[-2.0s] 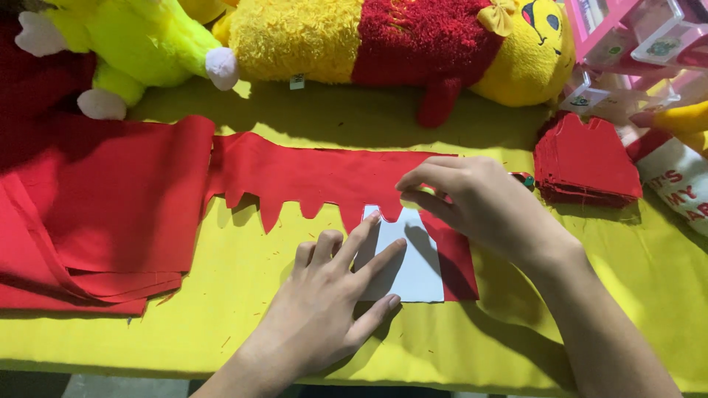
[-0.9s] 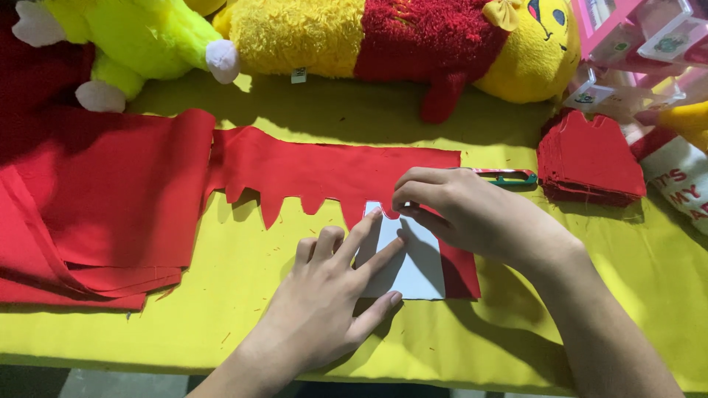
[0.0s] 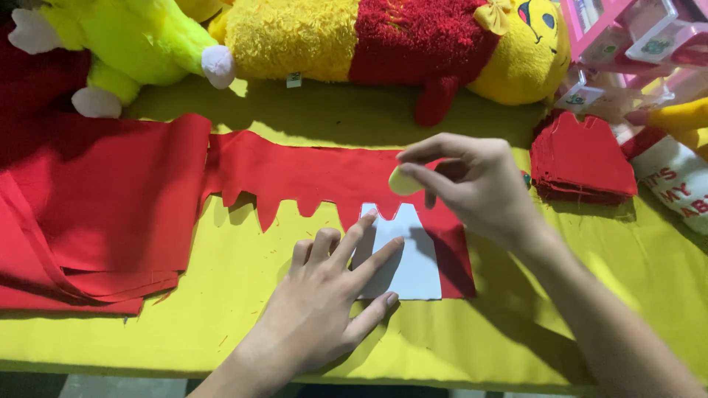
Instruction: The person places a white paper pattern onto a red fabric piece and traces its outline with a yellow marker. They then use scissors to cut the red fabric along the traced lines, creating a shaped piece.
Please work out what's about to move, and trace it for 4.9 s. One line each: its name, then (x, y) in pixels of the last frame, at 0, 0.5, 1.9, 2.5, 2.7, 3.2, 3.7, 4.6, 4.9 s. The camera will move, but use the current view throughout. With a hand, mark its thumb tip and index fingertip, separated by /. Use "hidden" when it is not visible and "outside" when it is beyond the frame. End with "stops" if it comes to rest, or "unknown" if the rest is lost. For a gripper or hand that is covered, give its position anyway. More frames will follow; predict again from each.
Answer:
yellow tailor's chalk: (404, 181) (403, 197) (423, 195) (424, 198) (428, 206) (445, 232) (445, 236) (490, 236) (490, 232)
left hand: (394, 299)/(399, 240) (403, 303)/(409, 232) (416, 305)/(408, 228) stops
right hand: (400, 173)/(400, 163) (408, 202)/(396, 184) (422, 192)/(421, 186) (421, 197)/(424, 195) (425, 206)/(429, 206) (445, 231)/(442, 223) (440, 233)/(446, 233) (489, 230)/(490, 233) (472, 220)/(501, 197)

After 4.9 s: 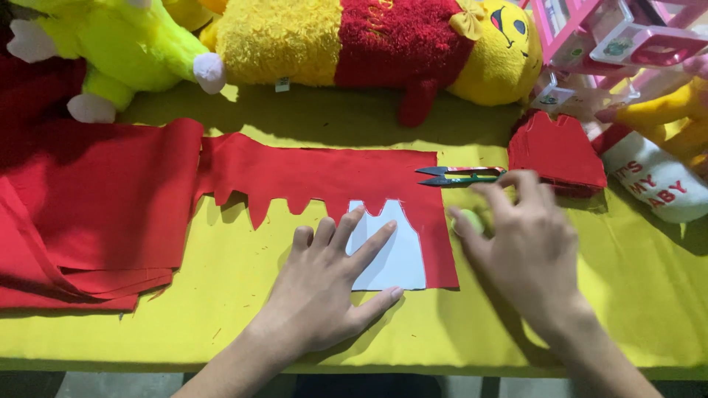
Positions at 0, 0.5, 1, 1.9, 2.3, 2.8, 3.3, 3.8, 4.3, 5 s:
white paper pattern: (384, 248) (384, 248) (381, 251) (387, 247) (580, 130) (564, 151) (556, 151) stops
yellow tailor's chalk: (469, 223) hidden hidden hidden (566, 148) stops
thread snip scissors: (461, 176) (461, 176) (461, 176) (461, 176) (461, 176) (461, 176) (461, 176) (461, 176) (461, 176) (446, 172)
jagged red fabric strip: (326, 178) (327, 178) (328, 177) (334, 182) (334, 182) (334, 182) (334, 182) (334, 182) (334, 182) (369, 230)
left hand: (400, 293)/(392, 223) (398, 292)/(393, 223) (399, 292)/(388, 214) (409, 310)/(377, 197) (513, 239)/(511, 179) (552, 209)/(549, 158) (553, 206)/(543, 157) (479, 138)/(495, 136) (463, 104)/(483, 104) (387, 192)/(372, 155)
right hand: (452, 213)/(479, 190) (402, 245)/(418, 241) (394, 249)/(406, 241) (395, 220)/(404, 199) (611, 101)/(631, 91) (580, 130)/(597, 119) (571, 131)/(575, 130) (479, 251)/(480, 227) (577, 160)/(584, 148) (453, 181)/(458, 178)

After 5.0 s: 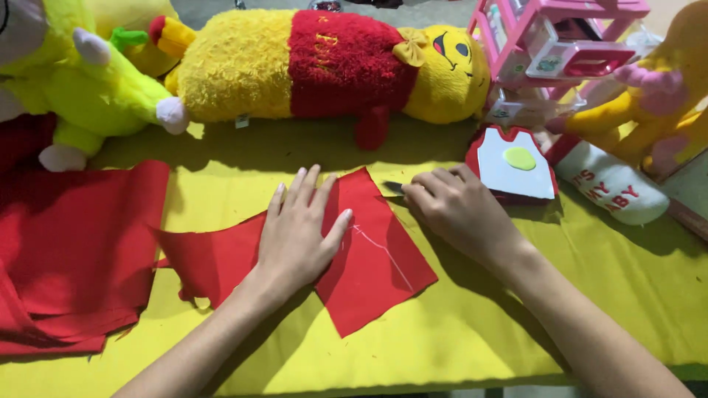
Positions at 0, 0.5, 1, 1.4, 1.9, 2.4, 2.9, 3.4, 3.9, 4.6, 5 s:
thread snip scissors: (400, 192) (438, 171) (426, 173) (412, 188) (392, 226) (401, 203) (401, 180) (382, 192) (377, 202) (378, 212) (376, 218)
jagged red fabric strip: (337, 252) (321, 240) (306, 226) (303, 230) (322, 267) (337, 264) (320, 232) (318, 243) (315, 262) (316, 261) (314, 269)
left hand: (348, 215)/(332, 180) (319, 168)/(319, 166) (274, 208)/(260, 171) (315, 244)/(265, 152) (318, 278)/(329, 245) (324, 279)/(331, 217) (311, 169)/(313, 142) (316, 192)/(323, 146) (341, 217)/(337, 210) (335, 222)/(341, 204) (338, 228)/(349, 206)
right hand: (411, 199)/(416, 195) (421, 172)/(424, 160) (389, 202)/(411, 164) (381, 217)/(404, 188) (368, 236)/(366, 226) (378, 228)/(398, 228) (378, 200)/(396, 195) (364, 215)/(389, 210) (365, 223)/(392, 218) (396, 221)/(375, 217) (391, 227)/(376, 223)

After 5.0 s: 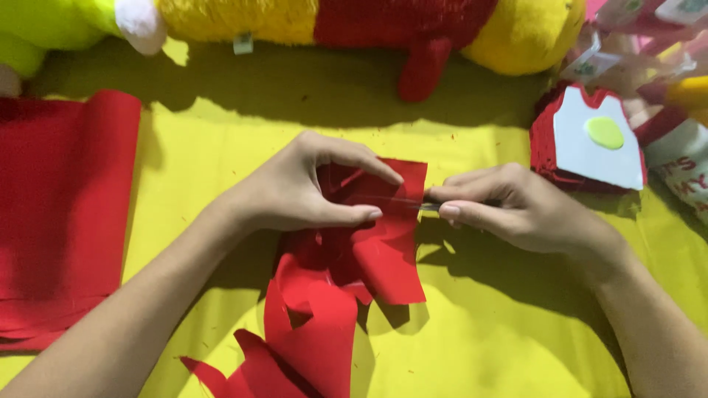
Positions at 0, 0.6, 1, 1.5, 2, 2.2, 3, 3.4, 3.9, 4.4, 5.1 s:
thread snip scissors: (438, 207) (436, 207) (437, 201) (432, 201) (430, 203) (430, 202) (428, 205) (427, 206) (463, 209) stops
left hand: (380, 213)/(398, 185) (380, 216)/(401, 187) (380, 215)/(400, 185) (380, 213)/(400, 185) (385, 217)/(403, 186) (382, 214)/(405, 185) (389, 222)/(411, 187) (389, 228)/(412, 189) (391, 231)/(414, 193) (392, 232)/(415, 191) (391, 235)/(420, 186)
right hand: (443, 213)/(419, 204) (442, 211)/(417, 209) (444, 210)/(420, 199) (437, 209)/(413, 197) (434, 209)/(413, 206) (436, 210)/(411, 200) (429, 211)/(424, 224) (429, 213)/(432, 230) (424, 214)/(457, 233) (422, 215)/(443, 229) (417, 216)/(455, 232)

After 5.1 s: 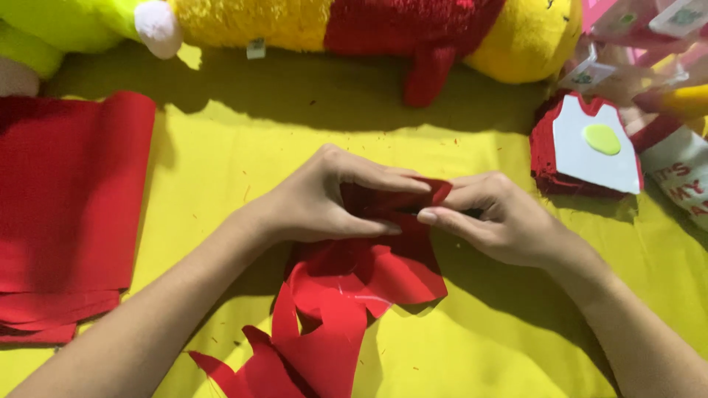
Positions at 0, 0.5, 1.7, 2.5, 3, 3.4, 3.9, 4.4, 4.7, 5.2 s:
thread snip scissors: (462, 212) (459, 214) (427, 205) (454, 209) (454, 203) (437, 197) (432, 203) (437, 207) (433, 205) (441, 172)
jagged red fabric strip: (350, 269) (351, 271) (355, 270) (364, 261) (361, 256) (366, 264) (365, 266) (367, 266) (365, 266) (368, 243)
left hand: (397, 233)/(426, 186) (406, 232)/(430, 189) (405, 226)/(429, 167) (380, 201)/(389, 193) (378, 213)/(404, 165) (384, 229)/(416, 175) (385, 227)/(418, 173) (385, 230)/(422, 178) (384, 230)/(420, 176) (379, 190)/(390, 114)
right hand: (422, 216)/(458, 232) (420, 220)/(439, 235) (423, 211)/(445, 233) (433, 219)/(419, 215) (433, 211)/(422, 202) (433, 207)/(421, 200) (426, 212)/(411, 215) (426, 216)/(415, 224) (425, 214)/(414, 224) (456, 174)/(433, 180)

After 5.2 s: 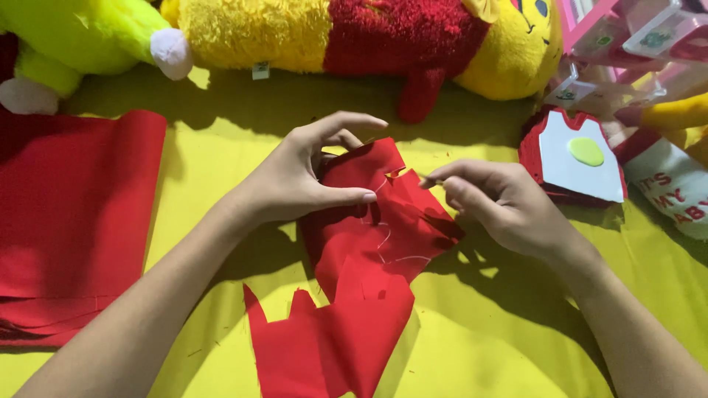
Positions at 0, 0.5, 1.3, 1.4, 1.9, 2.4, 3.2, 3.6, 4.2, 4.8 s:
thread snip scissors: (434, 182) (455, 194) (465, 175) (460, 177) (457, 178) (458, 189) (425, 197) stops
jagged red fabric strip: (365, 249) (384, 270) (359, 233) (356, 236) (357, 232) (356, 227) (354, 234) stops
left hand: (375, 199)/(384, 129) (396, 245)/(412, 125) (387, 195)/(383, 183) (384, 205)/(377, 188) (390, 204)/(385, 187) (388, 190)/(380, 168) (385, 201)/(390, 158) stops
right hand: (447, 184)/(427, 190) (408, 204)/(449, 200) (421, 185)/(452, 193) (416, 189)/(447, 198) (418, 193)/(439, 194) (428, 193)/(426, 182) (438, 202)/(416, 205) (429, 202)/(428, 223) (428, 200)/(426, 222) (426, 199)/(410, 207)

